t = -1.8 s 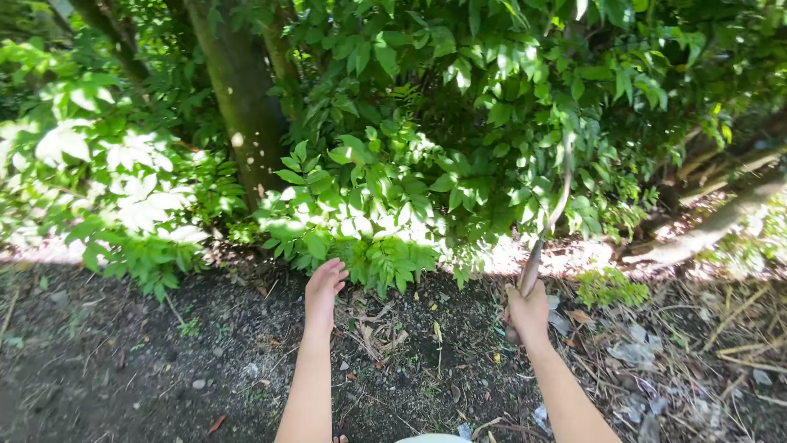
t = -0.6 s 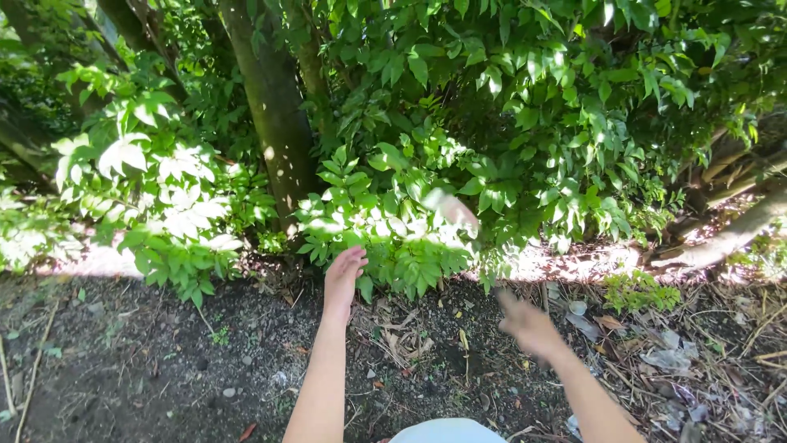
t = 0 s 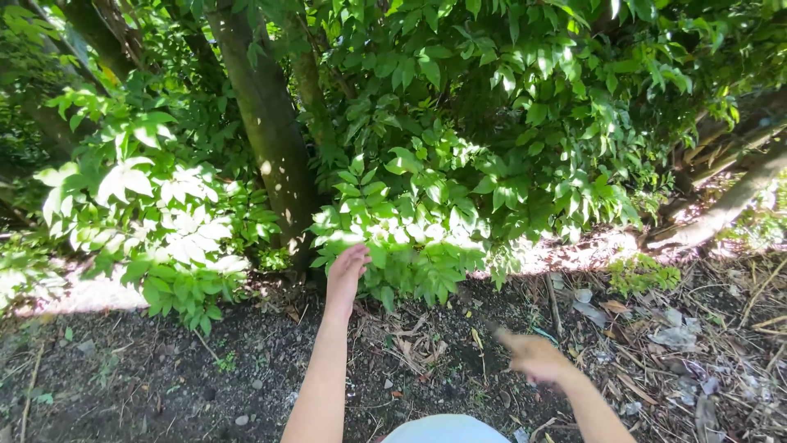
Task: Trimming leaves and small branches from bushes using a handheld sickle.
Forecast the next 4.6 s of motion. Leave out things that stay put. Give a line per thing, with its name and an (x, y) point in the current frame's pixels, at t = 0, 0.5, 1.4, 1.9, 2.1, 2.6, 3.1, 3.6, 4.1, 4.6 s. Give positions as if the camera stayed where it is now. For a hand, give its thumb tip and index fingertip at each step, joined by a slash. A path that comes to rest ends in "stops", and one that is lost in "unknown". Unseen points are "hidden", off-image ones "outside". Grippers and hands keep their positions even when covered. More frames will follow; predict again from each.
sickle with wooden handle: (461, 304) (448, 329) (502, 246) (469, 341) (488, 309) (480, 334) (596, 233) (532, 250) (460, 339) (550, 243)
left hand: (360, 256)/(363, 244) (376, 250)/(379, 239) (409, 266)/(410, 255) (384, 264)/(377, 257) (390, 261)/(386, 256) (388, 266)/(385, 263) (371, 250)/(380, 252) (369, 253)/(375, 248) (374, 257)/(381, 254) (381, 251)/(385, 248)
right hand: (512, 363)/(494, 333) (501, 369)/(483, 338) (537, 312)/(535, 296) (518, 383)/(516, 373) (536, 363)/(532, 352) (527, 382)/(528, 376) (565, 304)/(569, 301) (551, 314)/(553, 319) (515, 378)/(519, 373) (532, 313)/(537, 317)

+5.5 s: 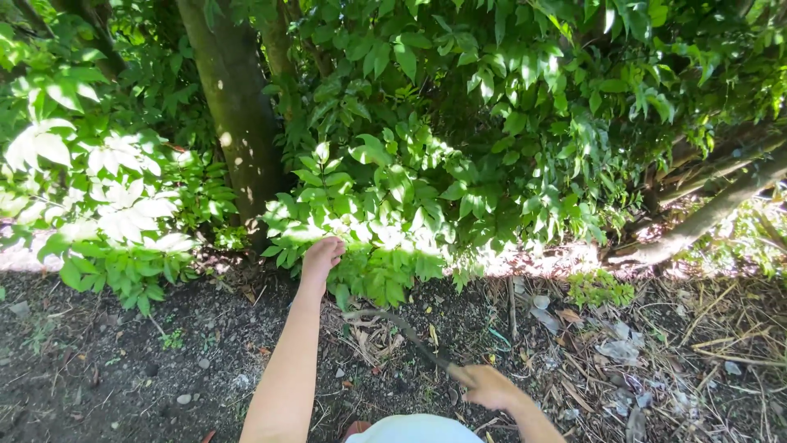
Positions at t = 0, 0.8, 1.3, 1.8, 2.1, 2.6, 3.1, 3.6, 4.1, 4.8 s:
sickle with wooden handle: (416, 341) (455, 294) (417, 339) (512, 249) (409, 349) (434, 289) (687, 229) (494, 309) (594, 228) (715, 220)
left hand: (334, 242)/(340, 239) (316, 238)/(323, 233) (314, 241)/(321, 236) (322, 244)/(326, 240) (331, 248)/(335, 242) (327, 259)/(330, 251) (391, 263)/(396, 259) (437, 256)/(442, 251) (476, 236)/(480, 233) (507, 207)/(510, 207)
right hand: (465, 388)/(460, 373) (482, 348)/(475, 325) (460, 392)/(445, 363) (485, 311)/(493, 310) (465, 397)/(442, 370) (459, 351)/(451, 327) (608, 294)/(621, 294) (522, 371)/(518, 354) (564, 296)/(582, 274) (634, 265)/(646, 267)

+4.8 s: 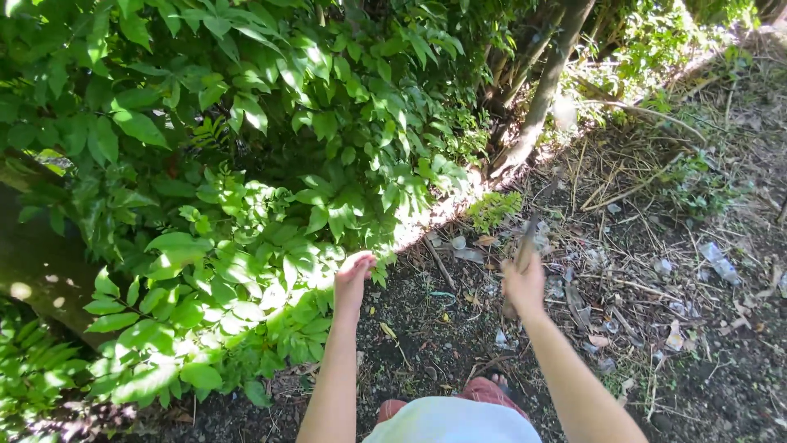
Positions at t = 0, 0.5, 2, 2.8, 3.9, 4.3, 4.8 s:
sickle with wooden handle: (548, 191) (529, 212) (421, 246) (437, 219) (410, 319) (464, 132) (429, 325)
left hand: (365, 260)/(370, 255) (387, 252)/(390, 249) (337, 436)/(339, 421) (327, 429)/(328, 413) (321, 294)/(325, 296) (312, 243)/(299, 235) (306, 234)/(306, 230)
right hand: (503, 262)/(515, 258) (536, 267)/(540, 266) (444, 304)/(449, 305) (451, 281)/(455, 264) (468, 334)/(438, 322) (475, 222)/(476, 210) (492, 331)/(469, 323)

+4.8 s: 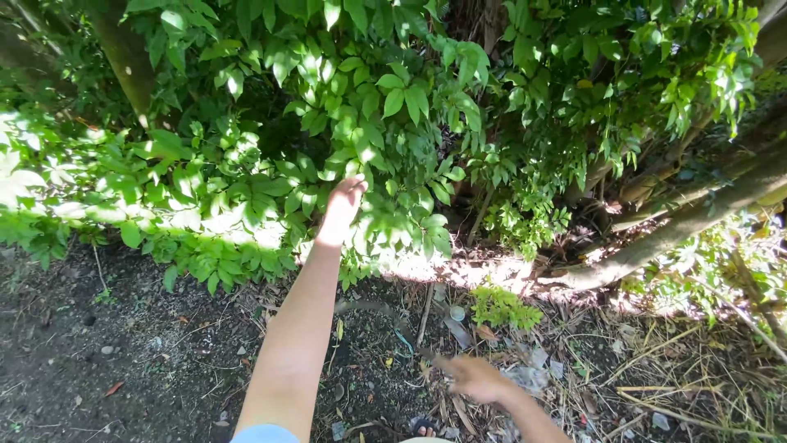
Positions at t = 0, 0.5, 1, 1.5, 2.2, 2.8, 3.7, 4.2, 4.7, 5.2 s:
sickle with wooden handle: (403, 330) (473, 251) (572, 205) (388, 337) (377, 366) (387, 343) (403, 336) (398, 320) (502, 220) (469, 216)
left hand: (361, 184)/(365, 181) (343, 219)/(344, 211) (312, 303)/(316, 289) (297, 326)/(300, 311) (285, 342)/(290, 327) (288, 343)/(292, 327) (283, 344)/(288, 329) (281, 358)/(283, 344) (275, 400)/(274, 384) (278, 405)/(278, 387)
right hand: (450, 381)/(438, 357) (465, 326)/(469, 303) (509, 282)/(521, 278) (423, 378)/(431, 381) (424, 424)/(430, 412) (421, 402)/(427, 393) (432, 389)/(429, 361) (430, 372)/(433, 359) (467, 289)/(477, 285) (456, 289)/(462, 283)

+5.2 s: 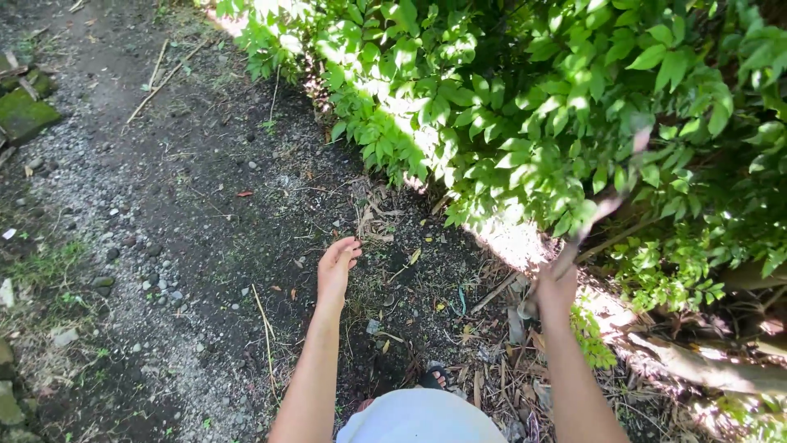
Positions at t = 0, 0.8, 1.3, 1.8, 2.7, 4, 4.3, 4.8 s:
sickle with wooden handle: (607, 206) (640, 203) (516, 225) (448, 278) (494, 241) (459, 282) (632, 139) (496, 250)
left hand: (347, 249)/(354, 239) (352, 255)/(357, 243) (375, 248)/(379, 237) (390, 250)/(394, 240) (391, 254)/(395, 244) (399, 254)/(406, 242) (391, 257)/(396, 244) (392, 254)/(396, 242)
right hand: (544, 264)/(553, 264) (559, 249)/(569, 244) (511, 267)/(512, 275) (476, 325)/(483, 325) (504, 298)/(506, 291) (487, 338)/(491, 326) (568, 224)/(576, 223) (506, 287)/(510, 283)

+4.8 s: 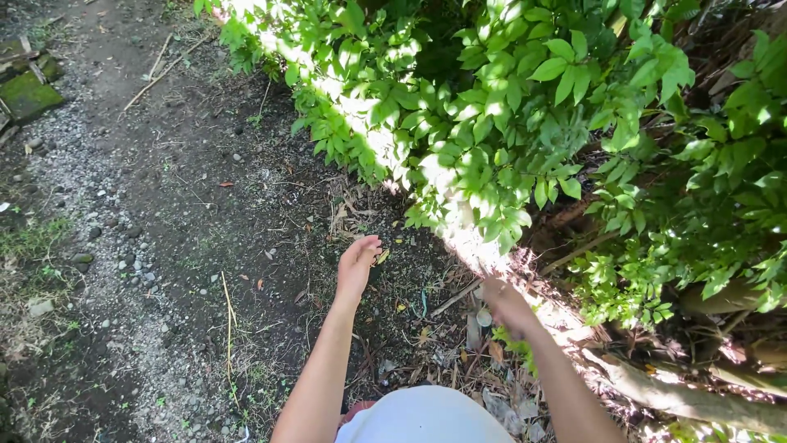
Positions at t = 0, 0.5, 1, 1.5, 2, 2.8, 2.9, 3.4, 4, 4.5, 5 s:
sickle with wooden handle: (473, 252) (462, 255) (599, 142) (483, 206) (449, 272) (456, 272) (481, 235) (452, 267) (488, 220) (565, 135) (440, 241)
left hand: (371, 249)/(377, 237) (367, 248)/(372, 238) (361, 250)/(366, 239) (359, 244)/(365, 233) (359, 243)/(363, 231) (368, 243)/(373, 231) (368, 244)/(374, 233) (365, 243)/(371, 234) (358, 253)/(363, 242) (356, 247)/(361, 236) (353, 240)/(359, 228)
right hand: (480, 289)/(485, 286) (473, 309)/(476, 302) (530, 224)/(541, 224) (495, 265)/(494, 277) (468, 309)/(474, 316) (471, 325)/(476, 324) (487, 290)/(498, 282) (469, 316)/(477, 316) (483, 274)/(489, 260) (517, 217)/(530, 222) (451, 293)/(452, 290)

